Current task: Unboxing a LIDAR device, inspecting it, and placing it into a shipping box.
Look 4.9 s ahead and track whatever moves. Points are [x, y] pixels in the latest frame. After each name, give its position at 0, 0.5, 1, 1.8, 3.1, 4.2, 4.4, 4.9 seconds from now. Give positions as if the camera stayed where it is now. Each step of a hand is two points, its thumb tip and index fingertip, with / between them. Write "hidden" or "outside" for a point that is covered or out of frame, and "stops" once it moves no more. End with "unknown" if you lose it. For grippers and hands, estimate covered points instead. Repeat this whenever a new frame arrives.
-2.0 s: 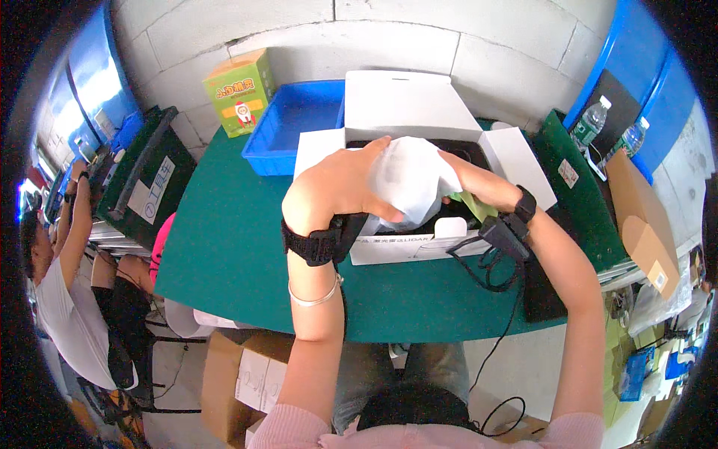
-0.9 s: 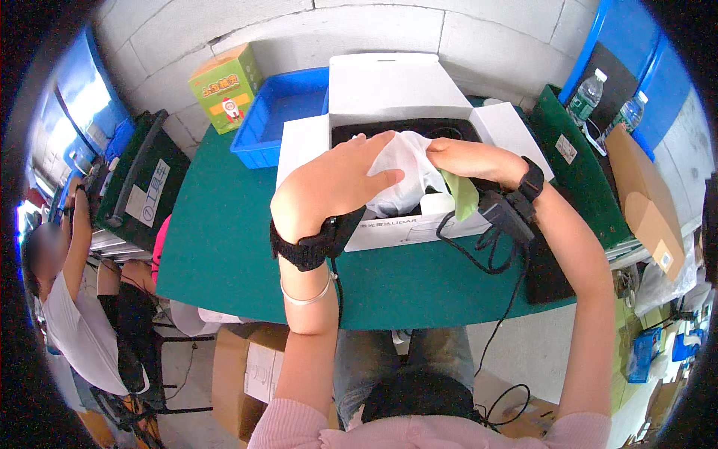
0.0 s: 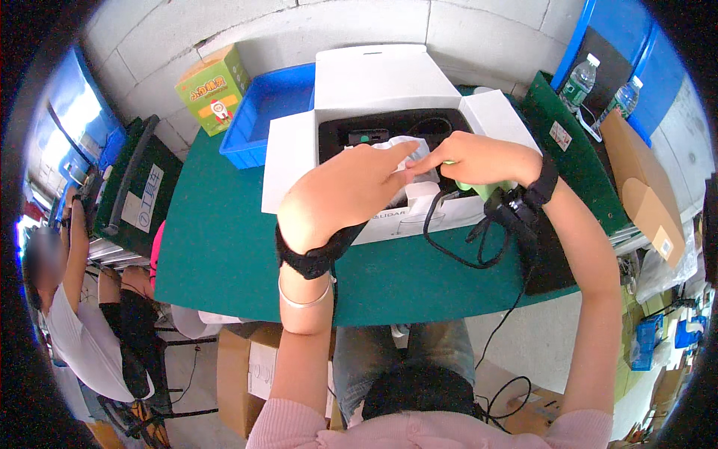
black cable with metal connector: [462, 236] [462, 236] [480, 231] [604, 170] [560, 108] [572, 141] [567, 148] [561, 158]
light green cloth: [480, 185] [504, 166] [509, 191] [646, 138] [555, 136] [601, 160] [594, 160] [612, 177]
left hand: [402, 177]/[404, 149] [420, 170]/[415, 162] [452, 194]/[461, 172] [486, 191]/[495, 116] [424, 101]/[420, 95] [463, 158]/[479, 129] [478, 186]/[499, 166] [492, 191]/[490, 170]
right hand: [443, 170]/[413, 173] [464, 155]/[448, 149] [484, 184]/[473, 173] [653, 73]/[652, 53] [603, 89]/[593, 77] [654, 154]/[651, 149] [648, 144]/[645, 133] [658, 170]/[655, 168]

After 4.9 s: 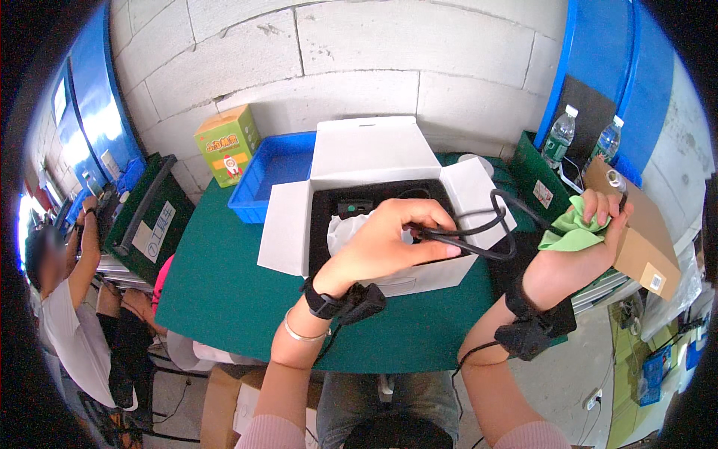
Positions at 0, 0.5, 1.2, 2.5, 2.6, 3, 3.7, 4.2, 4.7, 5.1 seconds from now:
black cable with metal connector: [482, 224] [461, 191] [417, 187] [391, 176] [389, 176] [432, 179] [444, 174] [452, 179] [407, 180] [427, 160]
light green cloth: [573, 228] [564, 223] [496, 216] [464, 222] [465, 222] [504, 214] [528, 199] [531, 196] [476, 228] [495, 220]
left hand: [451, 255]/[450, 236] [413, 189]/[409, 188] [366, 153]/[375, 168] [351, 148]/[357, 160] [350, 148]/[356, 160] [387, 167]/[388, 164] [389, 161]/[390, 148] [378, 157]/[399, 147] [351, 146]/[369, 144] [368, 152]/[386, 138]
right hand: [624, 210]/[620, 208] [612, 179]/[607, 152] [480, 154]/[476, 180] [434, 163]/[429, 163] [432, 164]/[429, 163] [481, 166]/[486, 151] [534, 141]/[531, 132] [538, 137]/[535, 131] [452, 168]/[431, 178] [483, 149]/[466, 158]

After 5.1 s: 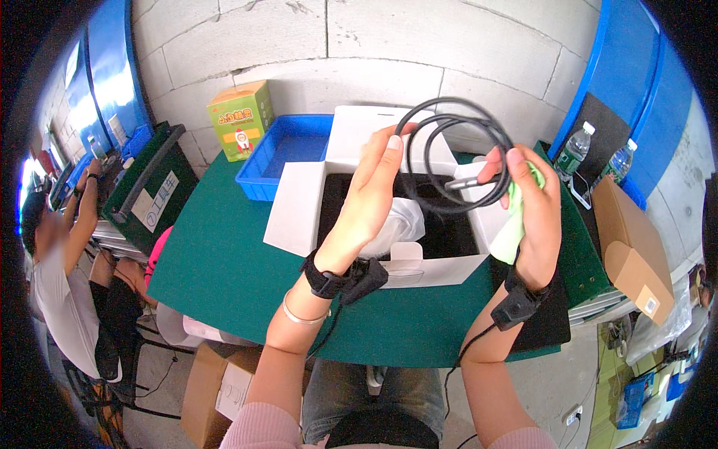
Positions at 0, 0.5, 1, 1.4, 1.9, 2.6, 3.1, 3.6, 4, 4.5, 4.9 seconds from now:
black cable with metal connector: [453, 155] [476, 158] [434, 193] [432, 188] [429, 188] [434, 192] [448, 190] [424, 168] [451, 182] [444, 213] [448, 217]
light green cloth: [513, 222] [541, 227] [507, 232] [523, 199] [487, 219] [495, 224] [498, 229] [466, 187] [490, 204] [468, 184] [446, 178]
left hand: [395, 139]/[413, 127] [390, 133]/[442, 153] [405, 145]/[427, 148] [410, 181]/[417, 141] [412, 184]/[418, 140] [424, 199]/[433, 155] [438, 218]/[456, 175] [399, 170]/[396, 134] [430, 181]/[433, 147] [436, 204]/[419, 175] [439, 217]/[428, 212]
right hand: [510, 151]/[490, 158] [535, 178]/[521, 164] [475, 233]/[460, 206] [509, 182]/[498, 159] [457, 199]/[468, 170] [477, 184]/[476, 168] [478, 196]/[471, 173] [437, 169]/[481, 108] [479, 168]/[476, 128] [458, 182]/[438, 172] [435, 191]/[427, 188]

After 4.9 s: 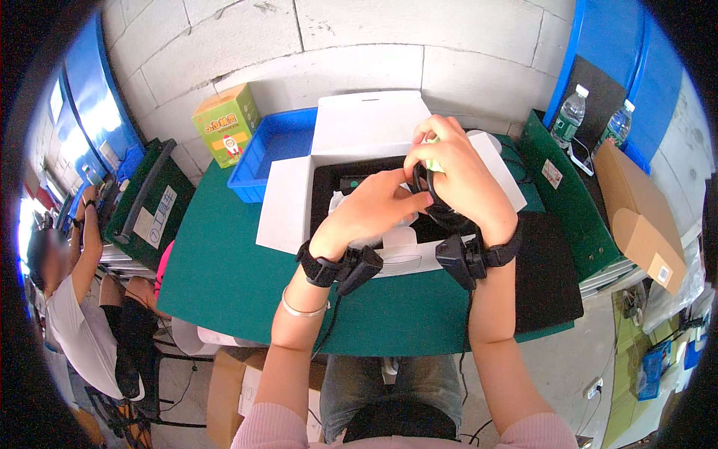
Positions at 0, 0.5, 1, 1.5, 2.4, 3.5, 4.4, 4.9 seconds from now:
black cable with metal connector: [440, 198] [433, 191] [432, 199] [431, 204] [427, 205] [418, 208] stops
light green cloth: [433, 157] [494, 197] [473, 214] [469, 209] [472, 208] [462, 203] [474, 211] [458, 209]
left hand: [430, 199]/[420, 194] [420, 191]/[411, 194] [414, 212]/[401, 209] [401, 202]/[399, 198] [411, 235]/[398, 221] [404, 234]/[391, 211] [413, 239]/[399, 218] [408, 234]/[391, 217]
right hand: [423, 172]/[414, 170] [458, 162]/[470, 180] [435, 190]/[440, 194] [438, 196]/[443, 178] [448, 185]/[445, 178] [437, 187]/[430, 181] [448, 192]/[448, 184] [441, 193]/[437, 192]

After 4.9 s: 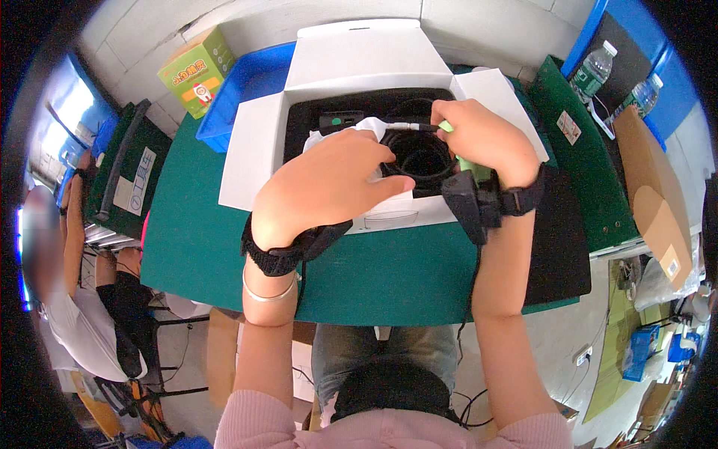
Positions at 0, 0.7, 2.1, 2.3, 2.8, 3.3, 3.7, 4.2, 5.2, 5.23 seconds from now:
black cable with metal connector: [417, 154] [425, 154] [424, 160] [426, 162] [423, 164] [422, 162] [424, 164] stops
light green cloth: [464, 155] [478, 158] [477, 186] [483, 186] [475, 168] [467, 167] stops
left hand: [402, 184]/[382, 161] [414, 211]/[411, 178] [386, 235]/[409, 170] [389, 235]/[409, 175] [393, 232]/[408, 165] [392, 229]/[395, 180] [384, 230]/[397, 184] [375, 224]/[390, 166] [373, 218]/[389, 177] [374, 218]/[389, 177]
right hand: [445, 134]/[438, 132] [451, 136]/[450, 131] [442, 159]/[447, 154] [452, 163]/[457, 159] [449, 151]/[442, 129] [433, 141]/[429, 124] [433, 139]/[434, 131] [440, 145]/[430, 130] [428, 148]/[419, 128] [428, 148]/[420, 129]

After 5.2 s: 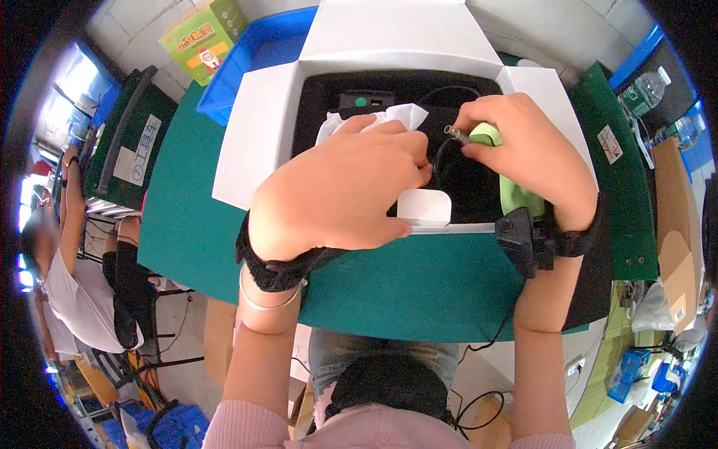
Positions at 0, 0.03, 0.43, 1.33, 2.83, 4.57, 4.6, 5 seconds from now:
black cable with metal connector: [460, 173] [459, 173] [467, 168] [477, 171] [462, 153] [448, 120] [448, 120] [466, 151]
light green cloth: [509, 180] [508, 179] [525, 180] [558, 207] [506, 189] [489, 151] [490, 152] [625, 146]
left hand: [394, 225]/[418, 177] [395, 225]/[418, 178] [412, 226]/[424, 159] [433, 216]/[437, 146] [400, 242]/[420, 178] [244, 165]/[213, 133] [240, 160]/[217, 132] [286, 154]/[295, 125]
right hand: [468, 148]/[460, 123] [467, 148]/[460, 123] [488, 144]/[487, 128] [525, 181]/[504, 128] [502, 179]/[441, 162] [475, 128]/[469, 127] [476, 130]/[467, 129] [610, 121]/[617, 106]

